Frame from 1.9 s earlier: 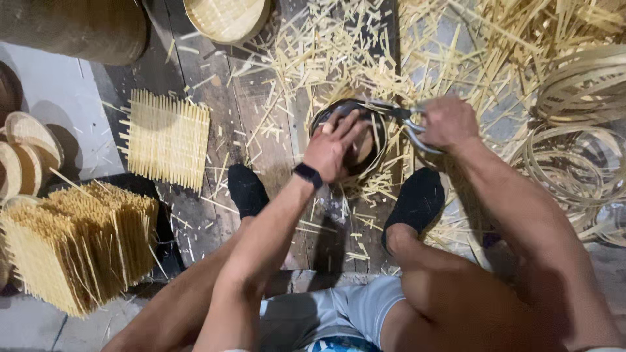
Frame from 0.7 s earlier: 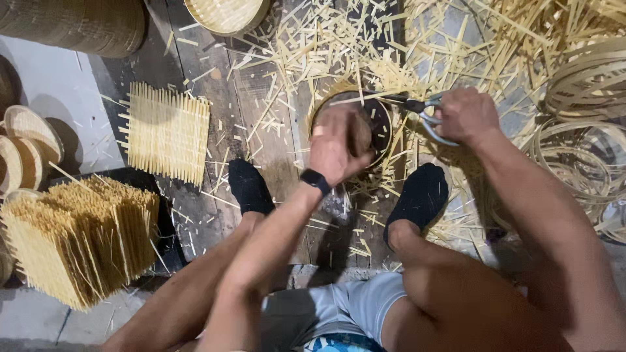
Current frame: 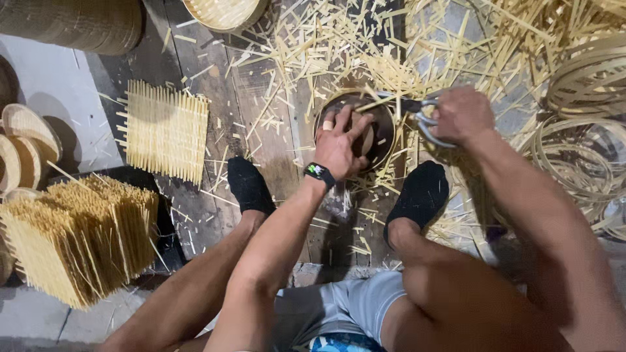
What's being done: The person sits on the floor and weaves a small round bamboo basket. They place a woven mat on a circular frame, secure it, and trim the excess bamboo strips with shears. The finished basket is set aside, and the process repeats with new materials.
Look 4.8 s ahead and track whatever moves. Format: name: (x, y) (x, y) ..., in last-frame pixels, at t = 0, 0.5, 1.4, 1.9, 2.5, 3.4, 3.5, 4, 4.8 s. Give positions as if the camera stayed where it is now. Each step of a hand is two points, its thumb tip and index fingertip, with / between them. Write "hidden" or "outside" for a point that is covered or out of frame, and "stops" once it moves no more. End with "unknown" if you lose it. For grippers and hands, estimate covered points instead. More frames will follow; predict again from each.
large metal shears: (413, 106) (417, 110) (479, 78) (482, 74) stops
dark round wooden mold: (357, 131) (355, 135) (362, 137) (367, 152) (367, 149) (369, 124) (384, 137) (394, 144) (432, 145)
small round bamboo basket: (393, 144) (394, 147) (397, 150) (403, 171) (401, 173) (390, 162) (374, 122) (347, 128) (340, 91)
left hand: (362, 163)/(371, 115) (371, 157)/(352, 105) (373, 149)/(352, 111) (362, 115)/(356, 110) (334, 144)/(331, 145) (343, 153)/(346, 151) (346, 160)/(345, 152) (322, 113)/(331, 122) (324, 139)/(339, 118)
right hand: (430, 115)/(442, 112) (430, 122)/(449, 117) (469, 100)/(485, 96) (401, 138)/(406, 137) (402, 153)/(407, 154) (401, 143)/(414, 132) (399, 148)/(419, 126) (409, 157)/(406, 124) (448, 159)/(441, 130)

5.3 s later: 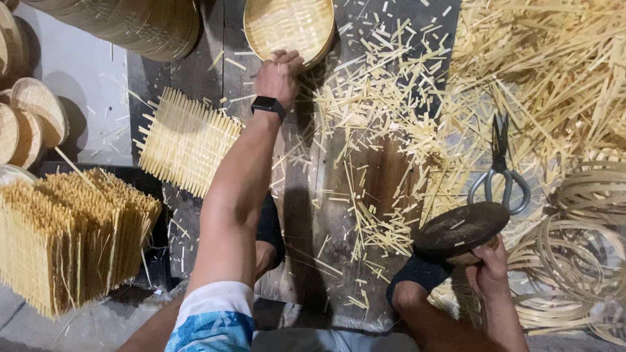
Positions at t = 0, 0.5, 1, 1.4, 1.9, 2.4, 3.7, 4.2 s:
dark round wooden mold: (461, 231) (414, 207) (383, 187) (384, 184) hidden hidden hidden hidden
woven bamboo mat: (186, 140) (186, 140) (186, 140) (188, 136) (334, 179) (390, 209) (378, 181) (382, 180)
woven bamboo mat: hidden hidden hidden hidden (270, 119) (309, 124) (235, 152) (235, 152)
left hand: (288, 75)/(301, 60) (371, 168)/(356, 176) (249, 143)/(242, 129) (220, 146)/(221, 151) (352, 231)/(358, 225) (316, 167)/(317, 142) (332, 183)/(320, 171) (315, 164)/(302, 149)
right hand: (477, 247)/(473, 222) (449, 206)/(427, 195) (423, 205)/(413, 208) (428, 211)/(419, 213) (434, 189)/(419, 185) (439, 213)/(437, 196) (570, 205)/(583, 206) outside

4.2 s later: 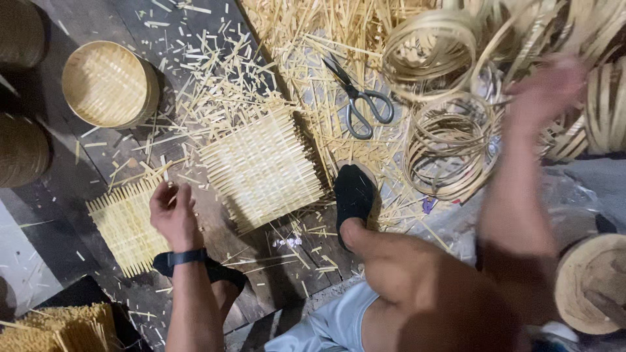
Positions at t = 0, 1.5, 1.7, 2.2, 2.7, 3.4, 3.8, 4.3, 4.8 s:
woven bamboo mat: (262, 169) (262, 169) (262, 169) (262, 169) (262, 169) (262, 169) (262, 169) (254, 157) (256, 147)
thin bamboo hoop: hidden (257, 197) (252, 185) (251, 176) (255, 171) (259, 167) (261, 167) (261, 172) (262, 164)
left hand: (185, 186)/(168, 181) (169, 159)/(184, 181) (176, 162)/(187, 182) (177, 164)/(201, 167) (221, 187)/(215, 182) (223, 180)/(219, 180) (226, 183)/(221, 181) (241, 144)/(235, 134) (241, 132)/(242, 132)
right hand: (561, 60)/(546, 61) (279, 137)/(285, 163) (288, 129)/(280, 150) (283, 122)/(275, 137) (286, 146)/(281, 139) (290, 148)/(290, 144) (296, 148)/(299, 143) (263, 212)/(256, 176) (256, 191)/(249, 162)

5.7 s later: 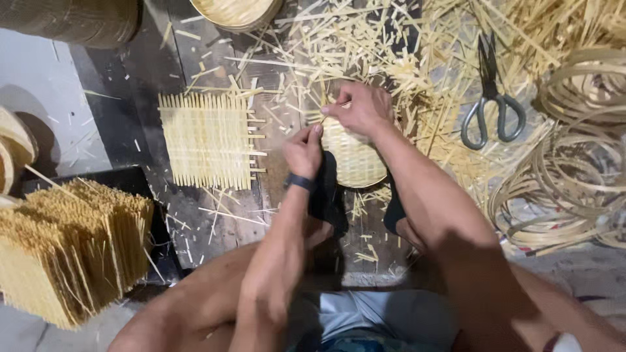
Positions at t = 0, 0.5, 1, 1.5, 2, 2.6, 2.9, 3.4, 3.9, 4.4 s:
large metal shears: (490, 90) (490, 90) (490, 90) (490, 90) (490, 90) (488, 105) (448, 152) (430, 125) (423, 122) (432, 118)
dark round wooden mold: hidden hidden (373, 142) (348, 165) (360, 139) (375, 138) (377, 137) (376, 143) stops
woven bamboo mat: (354, 149) (357, 147) (384, 170) (347, 128) (356, 105) (410, 145) (414, 155) (413, 158) (407, 158) (408, 158)
left hand: (319, 129)/(316, 128) (357, 127)/(353, 89) (359, 183)/(374, 165) (340, 221)/(344, 207) (303, 176)/(302, 168) (386, 173)/(372, 120) (392, 168)/(384, 121) (382, 176)/(388, 128) (364, 165)/(392, 133) (371, 173)/(372, 122)
right hand: (324, 110)/(341, 106) (447, 102)/(456, 85) (477, 168)/(477, 161) (337, 192)/(327, 146) (344, 170)/(342, 131) (473, 152)/(484, 139) (446, 168)/(465, 153) (434, 137)/(449, 124) (442, 128)/(449, 124) (440, 132)/(459, 131)

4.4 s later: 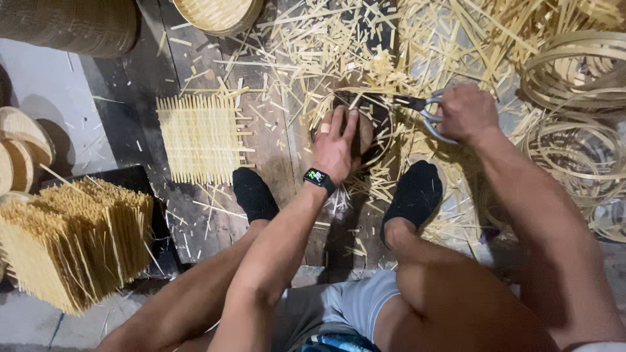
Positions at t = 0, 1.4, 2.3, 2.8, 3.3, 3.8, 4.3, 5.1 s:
large metal shears: (416, 103) (396, 106) (399, 109) (401, 111) (399, 110) (451, 74) (476, 67) (476, 67)
dark round wooden mold: (355, 129) (353, 134) (350, 140) (344, 139) (346, 142) (353, 141) (367, 144) (367, 144)
woven bamboo mat: (389, 142) (390, 147) (387, 151) (380, 152) (381, 154) (389, 150) (398, 169) (397, 171)
left hand: (357, 158)/(352, 108) (353, 162)/(355, 112) (354, 165)/(346, 116) (363, 168)/(348, 116) (346, 175)/(364, 128) (368, 166)/(359, 122) (353, 113)/(350, 106) (327, 148)/(329, 147)
right hand: (428, 117)/(447, 116) (413, 113)/(429, 102) (418, 113)/(432, 114) (415, 119)/(433, 115) (414, 117)/(436, 114) (446, 102)/(466, 99) (396, 134)/(402, 132) (402, 145)/(405, 147)

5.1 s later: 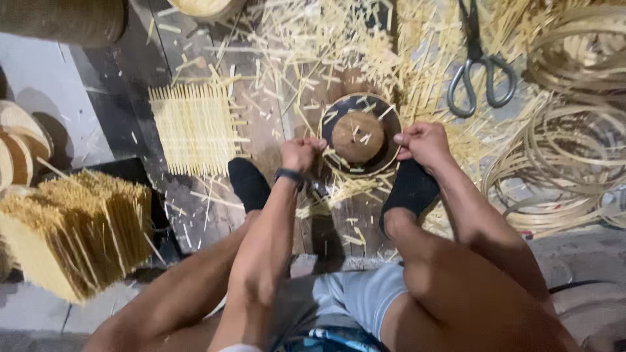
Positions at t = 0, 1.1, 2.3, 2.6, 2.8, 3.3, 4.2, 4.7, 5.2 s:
dark round wooden mold: (360, 135) (360, 124) (421, 109) (410, 103) (387, 96) (297, 103) (289, 114) hidden hidden
woven bamboo mat: (390, 161) (344, 103) outside outside outside stops
woven bamboo mat: (194, 129) (194, 129) (194, 129) (194, 129) (194, 129) (195, 122) (215, 47) (335, 104) (333, 106)
thin bamboo hoop: (360, 135) (349, 107) outside outside outside stops
left hand: (319, 139)/(321, 139) (330, 135)/(325, 115) (248, 50)/(254, 39) (217, 31)/(218, 7) (222, 32)/(225, 12) (214, 122)/(169, 130) (193, 130)/(187, 124) (295, 120)/(277, 107) (297, 123)/(287, 117)
right hand: (395, 135)/(398, 137) (349, 137)/(374, 98) (465, 122)/(471, 109) (465, 125)/(472, 112) (456, 125)/(462, 103) (360, 111)/(353, 104) (402, 95)/(399, 92) (366, 114)/(376, 113) (399, 102)/(412, 88)

